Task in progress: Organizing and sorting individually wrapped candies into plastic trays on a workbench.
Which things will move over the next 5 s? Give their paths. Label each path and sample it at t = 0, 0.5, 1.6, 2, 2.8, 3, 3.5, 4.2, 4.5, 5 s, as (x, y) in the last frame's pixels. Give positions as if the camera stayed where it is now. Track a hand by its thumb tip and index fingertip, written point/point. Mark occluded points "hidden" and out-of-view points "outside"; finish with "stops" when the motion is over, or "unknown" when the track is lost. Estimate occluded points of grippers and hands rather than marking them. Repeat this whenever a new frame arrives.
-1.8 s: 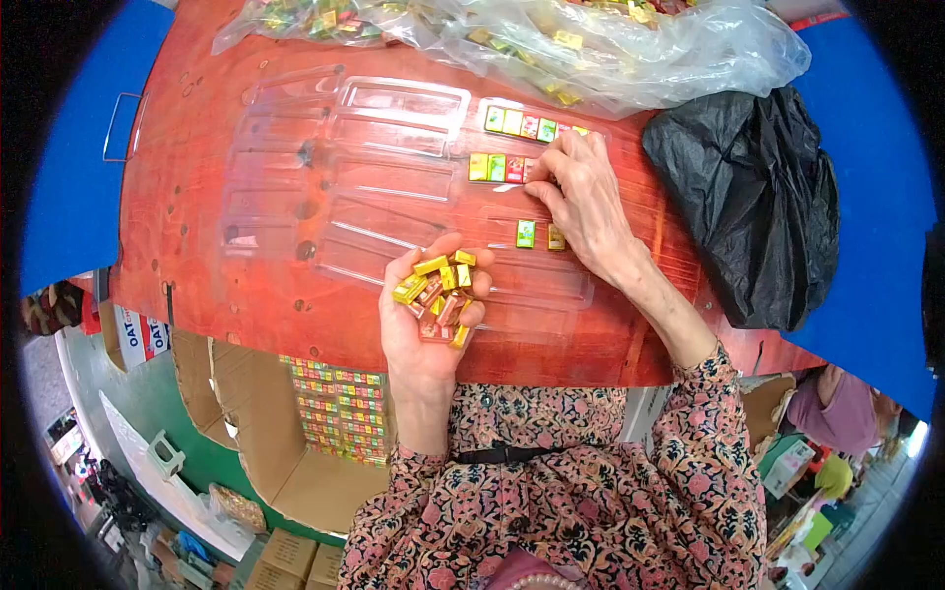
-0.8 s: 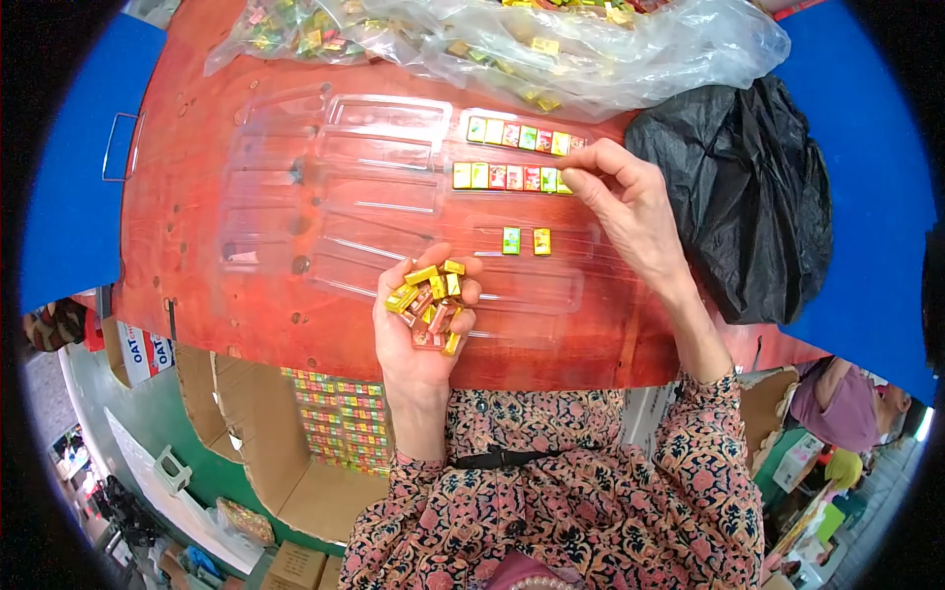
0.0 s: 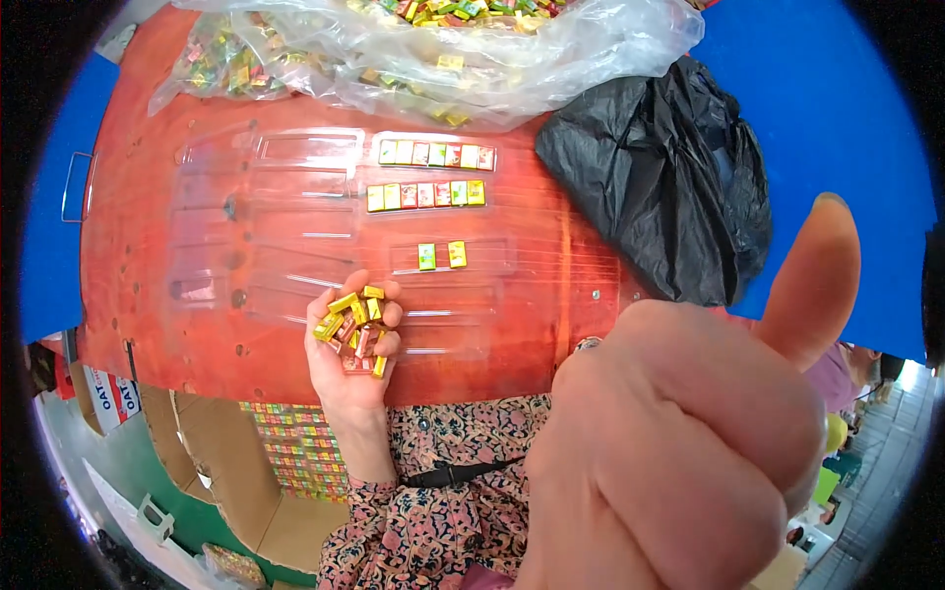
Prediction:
handful of wrapped candies: (354, 327) (354, 330) (355, 331) (350, 333) (358, 333) (361, 334) (363, 351) (381, 351) (380, 346) (373, 342)
left hand: (326, 296)/(358, 274) (324, 298)/(356, 276) (330, 294)/(365, 270) (320, 300)/(353, 275) (328, 300)/(360, 278) (330, 301)/(362, 280) (332, 317)/(368, 294) (352, 316)/(388, 297) (353, 310)/(390, 293) (341, 306)/(378, 287)
right hand: (752, 217)/(740, 449) (694, 274)/(699, 413) (657, 426)/(640, 424) (604, 435)/(603, 449) (547, 390)/(539, 377) (548, 405)/(543, 400) (550, 396)/(544, 374) (549, 379)/(546, 357) (582, 413)/(579, 407) (746, 570)/(690, 546)

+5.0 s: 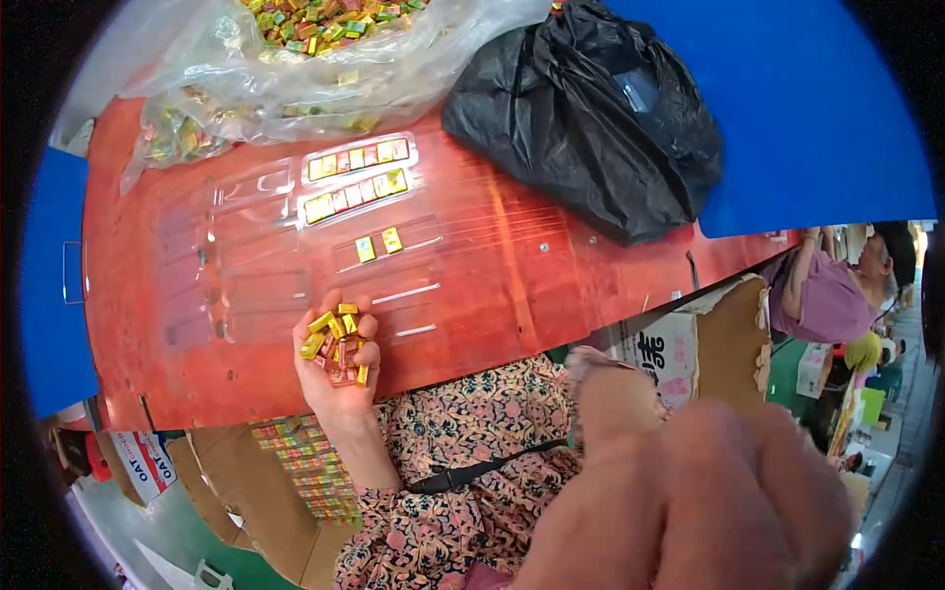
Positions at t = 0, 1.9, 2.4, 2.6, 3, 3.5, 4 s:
handful of wrapped candies: (337, 342) (362, 338) (343, 343) (345, 354) (337, 362) (352, 349) (343, 358)
left hand: (304, 314)/(332, 291) (325, 310)/(357, 289) (313, 313)/(338, 290) (310, 321)/(339, 296) (306, 332)/(330, 310) (320, 315)/(349, 293) (309, 326)/(339, 306)
right hand: (716, 515)/(593, 474) (540, 461)/(544, 448) (344, 574)/(341, 555) outside/(376, 581) outside (358, 493)/(348, 476) (438, 524)/(435, 531)

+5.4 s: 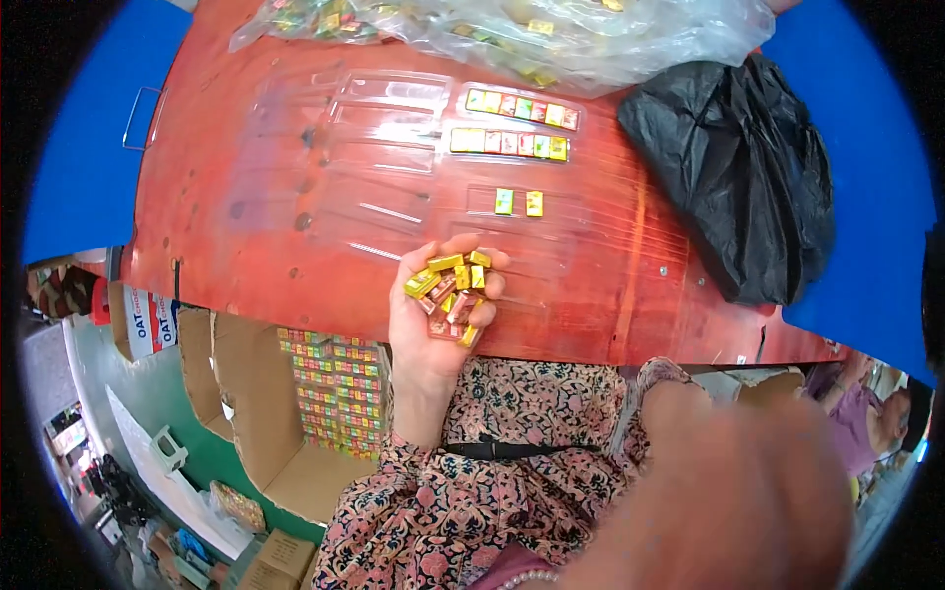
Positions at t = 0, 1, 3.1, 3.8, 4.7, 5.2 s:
handful of wrapped candies: (450, 292) (439, 296) (442, 283) (452, 286) (483, 298) (477, 294)
left hand: (425, 246)/(469, 234) (414, 254)/(450, 244) (413, 245)/(457, 219) (425, 243)/(472, 221) (468, 260)/(526, 252) (457, 249)/(507, 238)
right hand: (757, 371)/(724, 389) outside (607, 381)/(602, 368) (613, 352)/(626, 334) (508, 345)/(480, 312) (499, 317)/(492, 291)

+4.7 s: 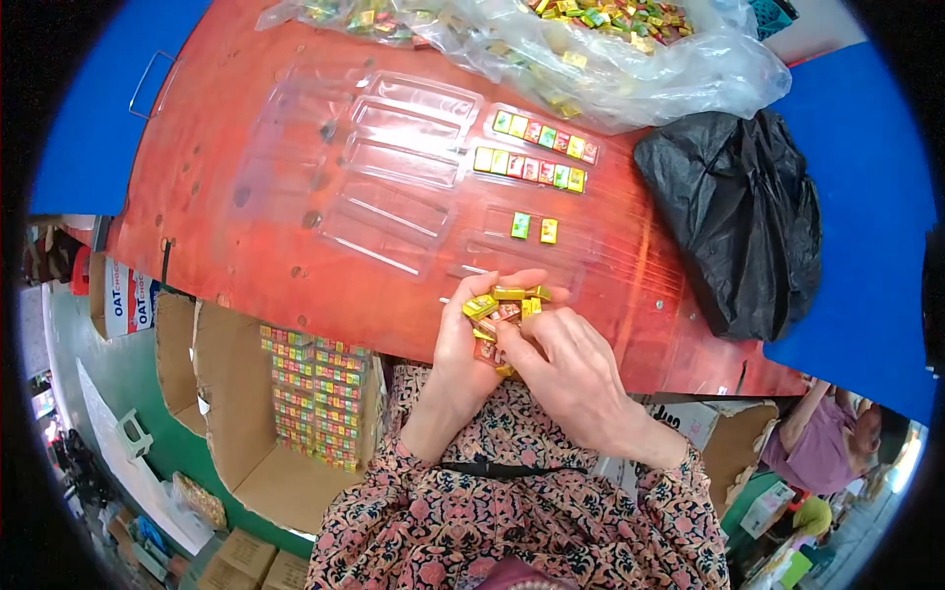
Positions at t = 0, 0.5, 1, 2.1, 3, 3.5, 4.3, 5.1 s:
handful of wrapped candies: (499, 314) (492, 310) (488, 283) (472, 240) (467, 235) (467, 232) (455, 235) (424, 268)
left hand: (488, 276)/(545, 273) (478, 263)/(527, 258) (465, 247)/(512, 224) (461, 203)/(496, 194) (454, 198)/(489, 189) (456, 196)/(489, 186) (440, 197)/(477, 188) (400, 232)/(437, 215)
right hand: (522, 362)/(501, 328) (518, 334)/(515, 309) (630, 234)/(602, 225) outside outside outside outside (576, 210)/(576, 204)

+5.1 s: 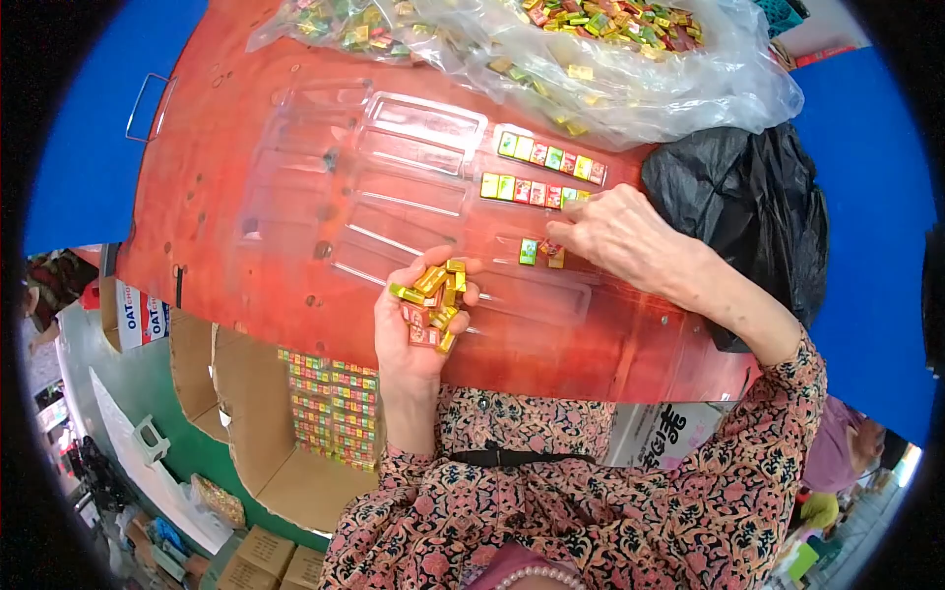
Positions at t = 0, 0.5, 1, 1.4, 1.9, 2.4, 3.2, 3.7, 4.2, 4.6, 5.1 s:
handful of wrapped candies: (434, 301) (449, 311) (456, 307) (462, 307) (460, 306) (457, 307) (467, 308) (455, 307) stops
left hand: (409, 266)/(444, 249) (426, 272)/(463, 256) (435, 269)/(473, 255) (440, 270)/(478, 254) (442, 270)/(480, 252) (440, 267)/(479, 254) (448, 269)/(481, 256) (430, 269)/(470, 254) (438, 270)/(475, 255) (432, 272)/(474, 257) (441, 271)/(482, 257)
right hand: (581, 237)/(581, 231) (568, 255)/(565, 241) (568, 245)/(564, 237) (580, 253)/(580, 255) (588, 258)/(589, 250) (596, 241)/(588, 250) (614, 16)/(622, 15) (597, 15)/outside (585, 254)/(588, 247) (597, 261)/(603, 252) (604, 291)/(604, 275)

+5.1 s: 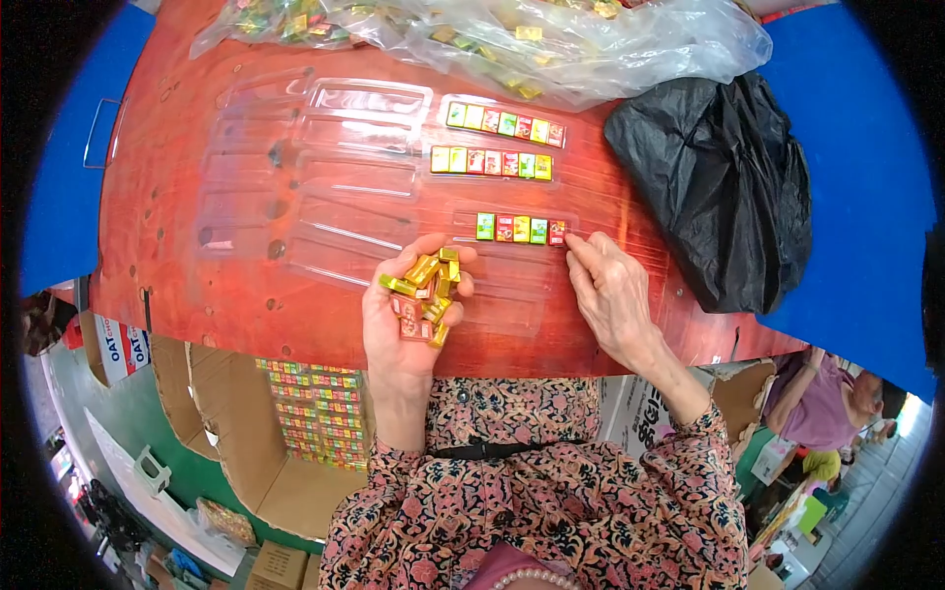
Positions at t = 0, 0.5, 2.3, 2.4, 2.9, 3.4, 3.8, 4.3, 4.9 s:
handful of wrapped candies: (421, 294) (424, 291) (410, 265) (409, 266) (408, 271) (411, 271) (446, 277) (444, 284) (371, 309)
red wrapped candy: (557, 233) (537, 223) (537, 223) (537, 223) (537, 223) (537, 223) hidden hidden hidden
pink wrapped candy: hidden hidden (570, 239) (579, 225) (556, 220) (551, 219) hidden hidden hidden
yellow wrapped candy: hidden hidden hidden hidden hidden hidden (470, 234) (459, 233) (448, 217)
clear plastic candy tray: (515, 229) (497, 220) (497, 220) (497, 220) (497, 220) (497, 220) (497, 220) hidden hidden
left hand: (397, 255)/(440, 234) (402, 252)/(440, 232) (381, 229)/(421, 205) (382, 230)/(422, 205) (381, 234)/(422, 210) (382, 234)/(424, 209) (420, 233)/(463, 211) (422, 241)/(462, 210) (342, 275)/(374, 240)
right hand: (577, 259)/(576, 242) (577, 243)/(568, 238) (578, 232)/(577, 202) (576, 231)/(579, 204) (558, 230)/(556, 210) (559, 233)/(562, 222) (529, 235)/(526, 225) (473, 243)/(471, 223) (460, 207)/(460, 200)

